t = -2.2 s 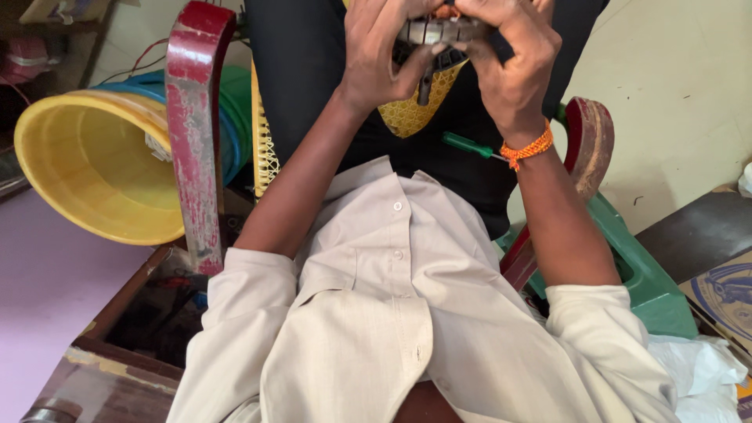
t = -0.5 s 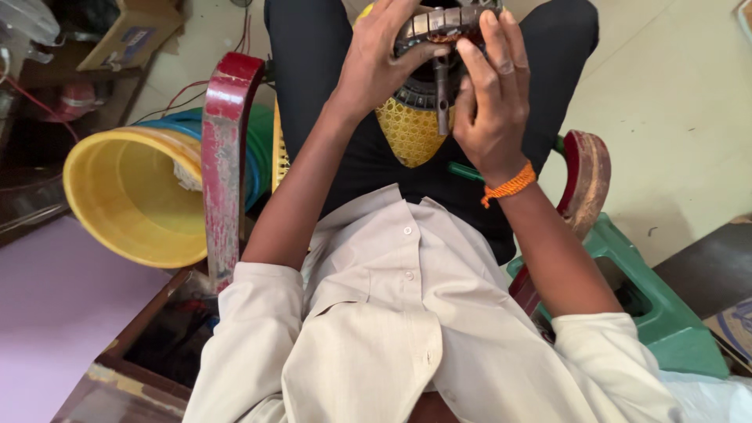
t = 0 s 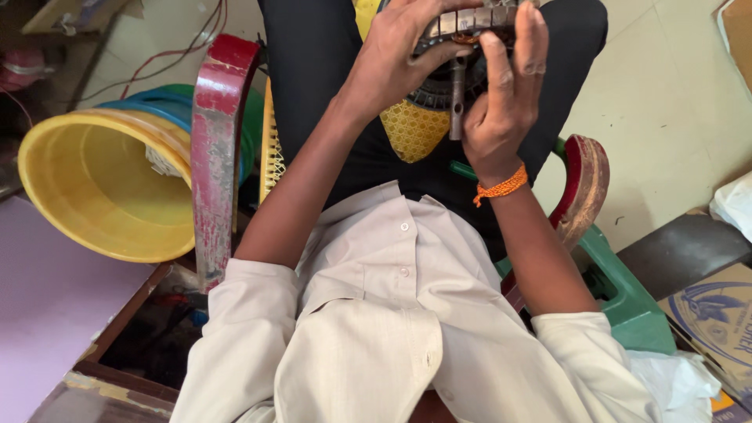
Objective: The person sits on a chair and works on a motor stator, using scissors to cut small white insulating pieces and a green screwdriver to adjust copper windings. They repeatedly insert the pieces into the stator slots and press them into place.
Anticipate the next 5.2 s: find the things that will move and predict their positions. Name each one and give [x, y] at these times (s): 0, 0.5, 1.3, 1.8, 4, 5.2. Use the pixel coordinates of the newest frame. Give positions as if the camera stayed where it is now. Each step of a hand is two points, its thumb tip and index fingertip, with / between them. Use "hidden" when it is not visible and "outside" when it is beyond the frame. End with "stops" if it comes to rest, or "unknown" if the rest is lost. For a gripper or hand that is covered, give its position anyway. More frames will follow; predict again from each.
motor stator with copper windings: [464, 21] [466, 46] [459, 75] [461, 66] [460, 28] [466, 64]
green screwdriver: [468, 172] [468, 172] [468, 172] [468, 172] [561, 23] [581, 93]
left hand: [463, 50]/outside [460, 65]/[457, 39] [454, 101]/[453, 68] [455, 91]/[448, 65] [470, 56]/[455, 9] [458, 101]/[470, 63]
right hand: [498, 71]/[489, 33] [493, 80]/[478, 62] [470, 97]/[492, 66] [474, 88]/[490, 67] [555, 32]/[581, 12] [557, 87]/[614, 74]

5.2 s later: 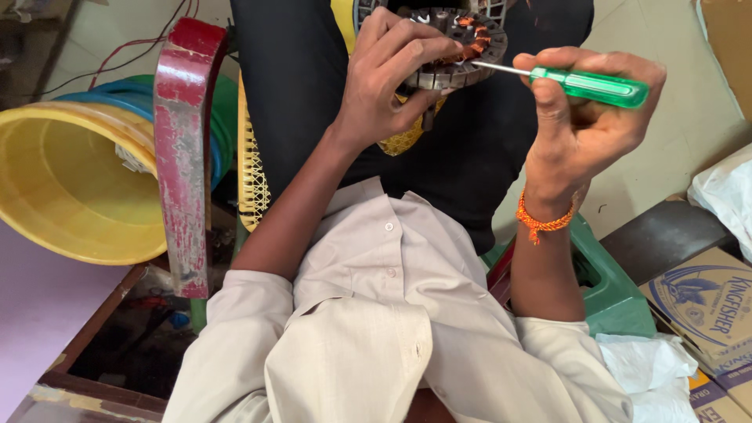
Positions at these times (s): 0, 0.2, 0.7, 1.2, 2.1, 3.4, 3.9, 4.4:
green screwdriver: [564, 80] [552, 78] [529, 75] [541, 77] [534, 85] [508, 88] [526, 61] [625, 99]
left hand: [440, 89]/[451, 48] [439, 87]/[453, 43] [439, 91]/[475, 38] [437, 93]/[476, 38] [428, 92]/[440, 43] [426, 87]/[458, 42] [442, 96]/[461, 46] [451, 86]/[446, 47]
right hand: [540, 73]/[597, 59] [528, 75]/[580, 53] [485, 78]/[515, 50] [511, 77]/[534, 49] [509, 85]/[533, 60] [478, 86]/[503, 60] [500, 67]/[520, 42] [621, 90]/[632, 76]

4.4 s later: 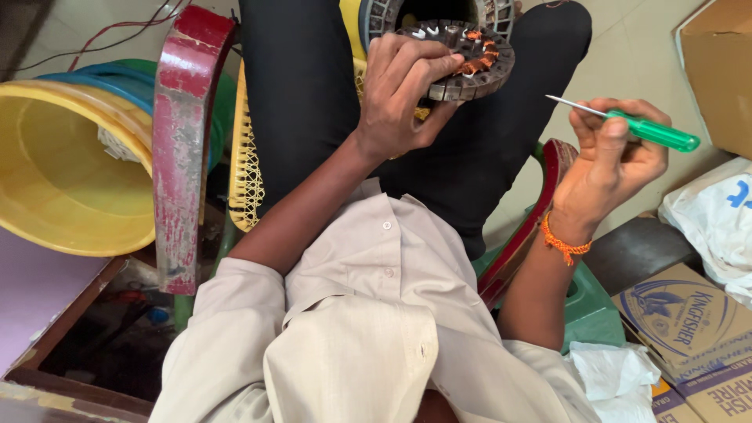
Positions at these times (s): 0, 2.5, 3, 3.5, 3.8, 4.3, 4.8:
motor stator with copper windings: [452, 61] hidden hidden [456, 15] [459, 8] [453, 21] [453, 30]
green screwdriver: [625, 122] [564, 36] [562, 24] [538, 59] [559, 58] [573, 30] [530, 81]
right hand: [620, 112]/[629, 99] [553, 38]/[553, 21] [535, 23]/[540, 13] [512, 58]/[522, 28] [542, 59]/[549, 30] [567, 36]/[551, 10] [514, 65]/[522, 45]

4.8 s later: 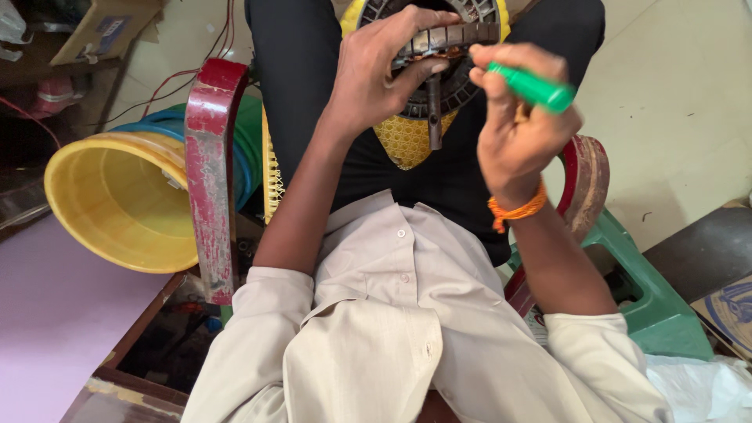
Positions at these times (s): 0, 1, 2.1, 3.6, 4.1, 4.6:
motor stator with copper windings: [441, 41] [437, 83] [418, 57] stops
green screwdriver: [519, 80] [457, 226] [472, 213] [443, 206] stops
yellow bucket: [123, 202] [123, 202] hidden hidden [57, 192] outside
left hand: [445, 64]/[447, 15] [433, 106]/[440, 64] unknown
right hand: [492, 69]/[501, 47] [456, 238]/[468, 225] [484, 220]/[489, 200] [508, 152]/[506, 141] [508, 114]/[501, 99] [518, 103]/[508, 89]

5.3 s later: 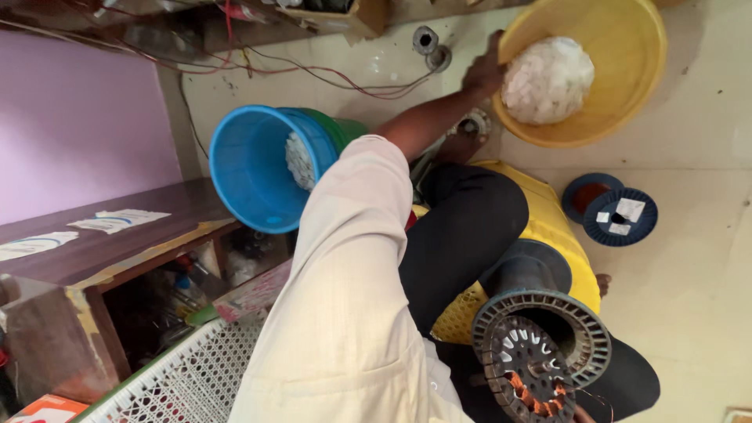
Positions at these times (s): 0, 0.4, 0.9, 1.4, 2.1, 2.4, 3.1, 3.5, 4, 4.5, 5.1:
yellow bucket: [578, 68] [557, 108] stops
metal scissors: hidden hidden hidden hidden hidden hidden hidden outside [678, 197] outside outside
small white insulating piece: hidden hidden hidden hidden hidden hidden hidden hidden [561, 251] outside outside
right hand: [569, 383]/[567, 376] outside outside outside [518, 375]/[520, 374] [520, 371]/[526, 366] [542, 316]/[543, 313] [559, 295]/[559, 294] [576, 388]/[587, 355] outside outside/[564, 408]

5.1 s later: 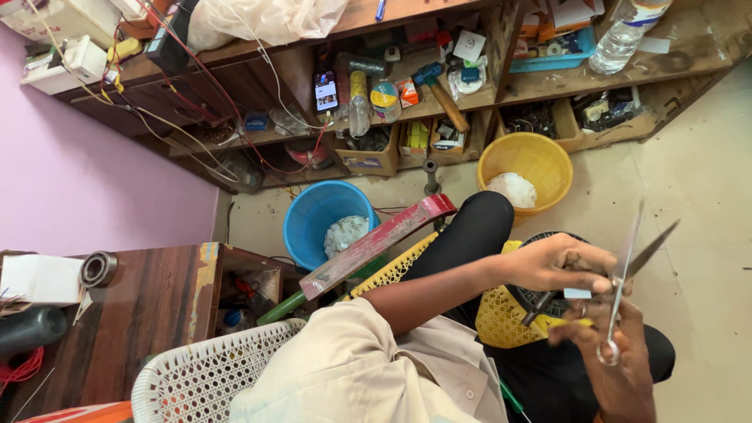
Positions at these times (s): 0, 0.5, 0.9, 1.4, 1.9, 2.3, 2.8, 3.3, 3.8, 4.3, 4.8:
metal scissors: [623, 276] [665, 318] [681, 339] [659, 325] [670, 343] [669, 338] [561, 314] [560, 311] [553, 303] [659, 341] [598, 324]
small white insulating piece: [577, 294] [574, 226] [607, 299] [590, 300] [588, 295] [586, 291] [574, 268] [566, 265] [557, 259] [537, 272] [522, 313]
left hand: [605, 291]/[620, 285] [573, 230]/[586, 198] [599, 304]/[603, 298] [584, 308]/[597, 298] [587, 312]/[615, 298] [578, 283]/[587, 284] [573, 257]/[572, 259] [569, 254]/[570, 256] [558, 247]/[556, 250] [542, 281]/[556, 262] [520, 317]/[526, 306]
right hand: [607, 345]/[604, 298] [604, 330]/[611, 296] [610, 312]/[628, 315] [587, 306]/[607, 306] [602, 307]/[622, 319] [590, 336]/[599, 324] [535, 377]/[527, 334] [534, 373]/[528, 337] [541, 362]/[529, 331] [593, 350]/[601, 314] [530, 323]/[538, 312]

